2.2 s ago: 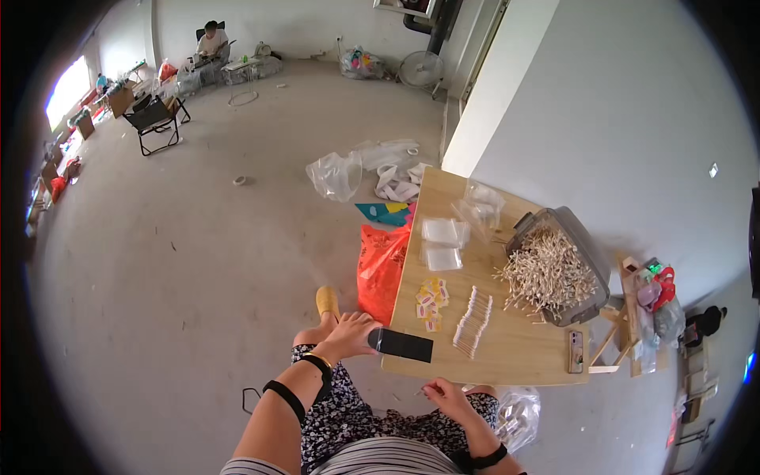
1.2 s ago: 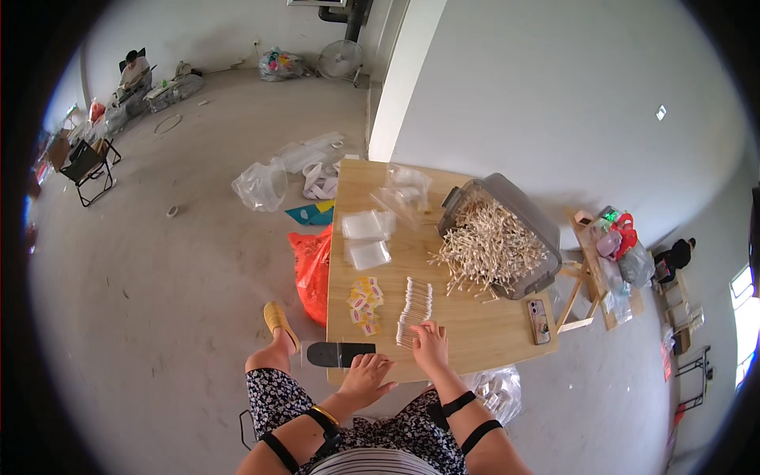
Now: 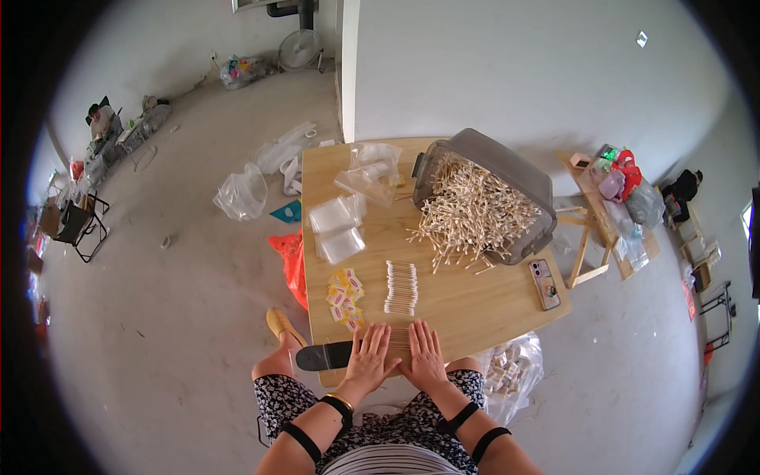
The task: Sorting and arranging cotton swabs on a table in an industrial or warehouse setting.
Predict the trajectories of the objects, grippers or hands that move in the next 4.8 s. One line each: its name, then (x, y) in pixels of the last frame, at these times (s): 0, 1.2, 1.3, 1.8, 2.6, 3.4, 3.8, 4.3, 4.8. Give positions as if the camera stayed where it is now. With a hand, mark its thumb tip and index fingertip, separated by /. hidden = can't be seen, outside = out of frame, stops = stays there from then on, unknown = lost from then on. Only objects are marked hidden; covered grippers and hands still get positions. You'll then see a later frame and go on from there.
yellow and pink paper label: hidden hidden hidden hidden hidden (338, 339) (344, 333) (360, 336) (354, 340)
first bunch of cotton swabs: (399, 342) (398, 339) (398, 340) (395, 340) (378, 343) (375, 343) stops
right hand: (398, 359)/(412, 326) (406, 339)/(407, 322) (405, 351)/(417, 323) (391, 354)/(408, 323) (375, 355)/(391, 325) unknown

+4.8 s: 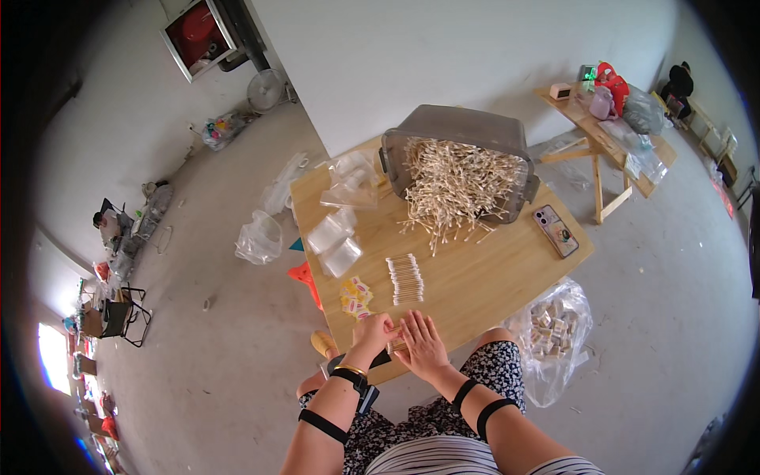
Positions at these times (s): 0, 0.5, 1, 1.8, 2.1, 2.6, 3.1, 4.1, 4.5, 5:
yellow and pink paper label: (385, 341) (377, 346) (370, 352) (354, 362) (354, 363) (348, 365) stops
first bunch of cotton swabs: (398, 340) (397, 339) (374, 352) (357, 361) (357, 362) (348, 365) stops
second bunch of cotton swabs: (407, 291) (407, 291) (407, 291) (407, 291) (407, 291) (407, 291) (414, 290) (418, 313) stops
left hand: (402, 333)/(390, 326) (355, 355)/(346, 359) (365, 356)/(358, 359) (335, 357)/(329, 357) (345, 352)/(358, 366) (320, 358)/(322, 358) (365, 357)/(351, 347) (431, 333)/(409, 305) (431, 335)/(408, 306) (432, 341)/(410, 313)
right hand: (398, 351)/(405, 319) (397, 352)/(404, 320) (380, 364)/(381, 334) (369, 374)/(373, 337) (369, 381)/(368, 342) (393, 334)/(392, 306) (422, 296)/(418, 281) (430, 294)/(422, 280) (425, 290)/(417, 282) (432, 315)/(422, 304)

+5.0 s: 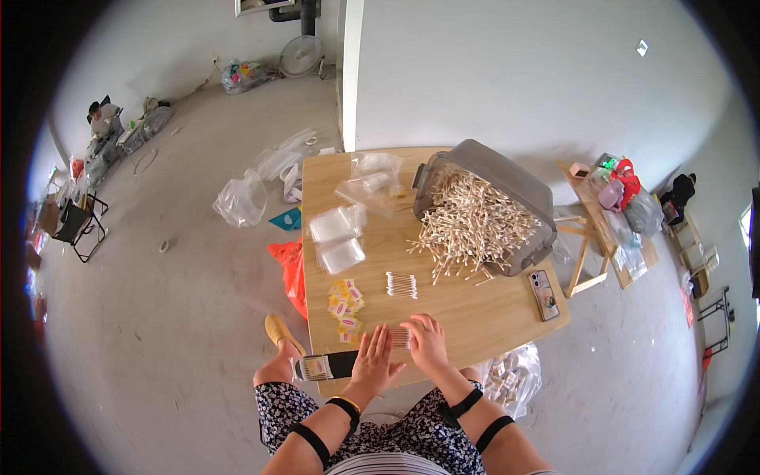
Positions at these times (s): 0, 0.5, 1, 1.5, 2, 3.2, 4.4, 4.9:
second bunch of cotton swabs: (399, 338) (404, 340) (405, 340) (394, 342) (391, 340) (346, 363) (333, 364) hidden
left hand: (403, 364)/(389, 331) (405, 366)/(392, 331) (412, 366)/(398, 327) (391, 357)/(370, 323) (398, 354)/(374, 323) (306, 346)/(307, 365) (304, 348)/(306, 355) (292, 350)/(292, 347)
right hand: (410, 339)/(404, 326) (399, 360)/(415, 326) (401, 365)/(412, 330) (391, 360)/(411, 327) (389, 356)/(401, 326) (354, 374)/(355, 345) (329, 385)/(339, 349) (414, 290)/(418, 278)

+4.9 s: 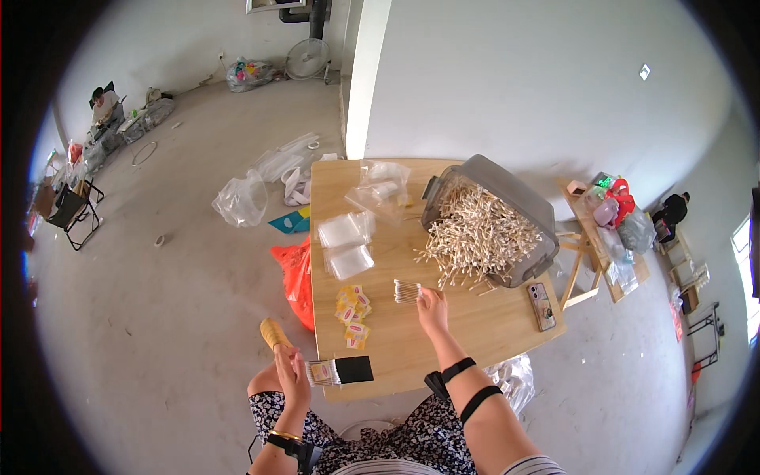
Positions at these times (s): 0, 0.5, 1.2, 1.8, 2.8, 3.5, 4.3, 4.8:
third bunch of cotton swabs: (407, 291) (402, 296) (389, 353) (399, 353) (392, 352) (346, 370) (340, 371) (336, 369)
left hand: (295, 355)/(294, 352) (324, 361)/(325, 360) (396, 374)/(382, 344) (399, 373)/(384, 342) (404, 374)/(386, 341) (298, 354)/(304, 362) (292, 354)/(299, 365) (299, 355)/(301, 364)
right hand: (415, 298)/(420, 287) (409, 291)/(409, 288) (392, 342)/(394, 341) (426, 317)/(428, 315) (384, 366)/(392, 338) (346, 383)/(353, 351) (346, 388)/(359, 353) (326, 393)/(338, 356)

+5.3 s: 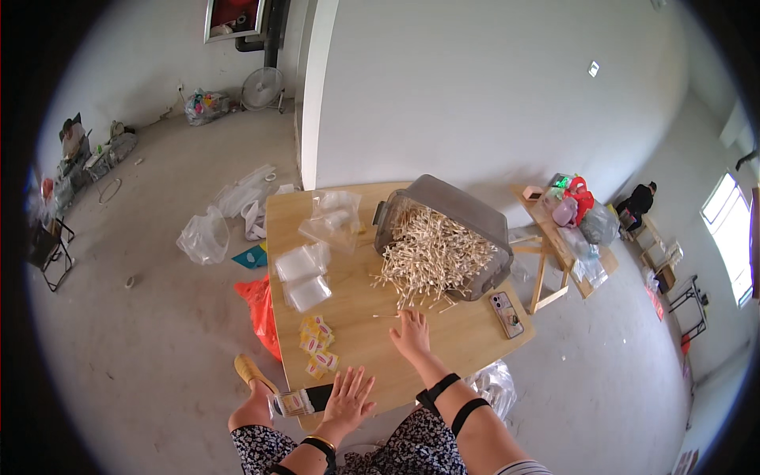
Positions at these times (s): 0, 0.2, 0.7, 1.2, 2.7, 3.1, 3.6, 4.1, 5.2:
fourth bunch of cotton swabs: hidden hidden (396, 284) (387, 344) (392, 365) (388, 365) (374, 366) (387, 369) (376, 373)
left hand: (373, 404)/(371, 378) (375, 407)/(373, 380) (376, 408)/(373, 382) (377, 403)/(374, 377) (379, 377)/(379, 357) (373, 372)/(375, 367) (371, 376)/(365, 351) (372, 378)/(377, 364) (372, 384)/(372, 361)
right hand: (392, 328)/(400, 308) (384, 306)/(390, 282) (376, 296)/(387, 280) (386, 371)/(383, 349) (400, 370)/(398, 357) (417, 357)/(416, 354) (387, 362)/(382, 352) (403, 373)/(405, 362) (384, 363)/(378, 354)

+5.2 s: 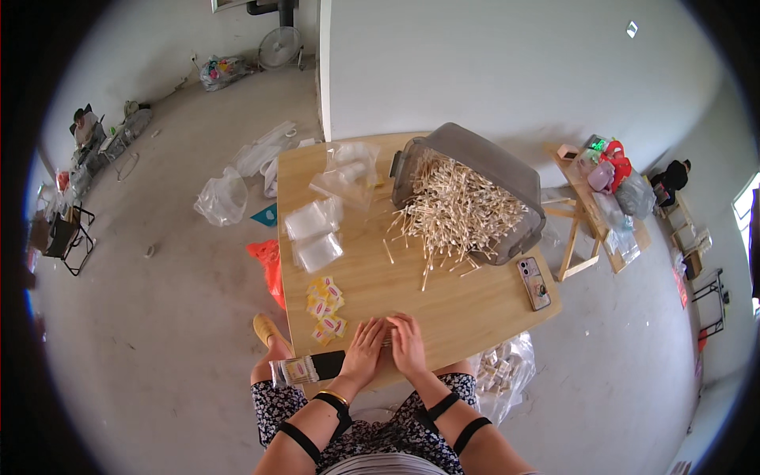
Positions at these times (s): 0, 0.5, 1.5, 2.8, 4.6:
fourth bunch of cotton swabs: (387, 340) (384, 340) (374, 331) (374, 328) (381, 321)
left hand: (382, 350)/(384, 326) (385, 356)/(378, 323) (370, 345)/(374, 315) (390, 361)/(386, 326) (390, 338)/(378, 297)
right hand: (395, 329)/(390, 319) (421, 327)/(423, 315) (412, 328)/(417, 316) stops

